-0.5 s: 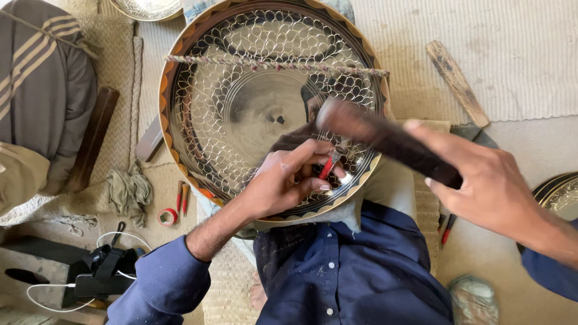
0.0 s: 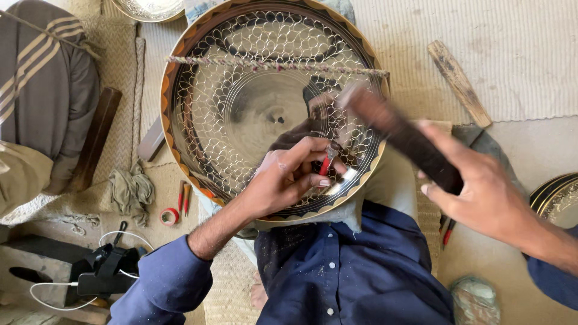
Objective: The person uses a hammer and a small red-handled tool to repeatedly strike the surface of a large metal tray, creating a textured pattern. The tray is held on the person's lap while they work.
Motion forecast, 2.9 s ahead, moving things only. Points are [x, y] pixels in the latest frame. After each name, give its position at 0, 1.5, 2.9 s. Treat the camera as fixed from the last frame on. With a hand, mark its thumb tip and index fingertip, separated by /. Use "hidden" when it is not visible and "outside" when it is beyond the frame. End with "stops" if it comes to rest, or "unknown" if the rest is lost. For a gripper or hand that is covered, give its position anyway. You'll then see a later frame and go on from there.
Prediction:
dark wooden hammer stick: [403, 137] [399, 138] [399, 122]
right hand: [426, 186]/[423, 120] [427, 181]/[420, 119] [421, 168]/[425, 98]

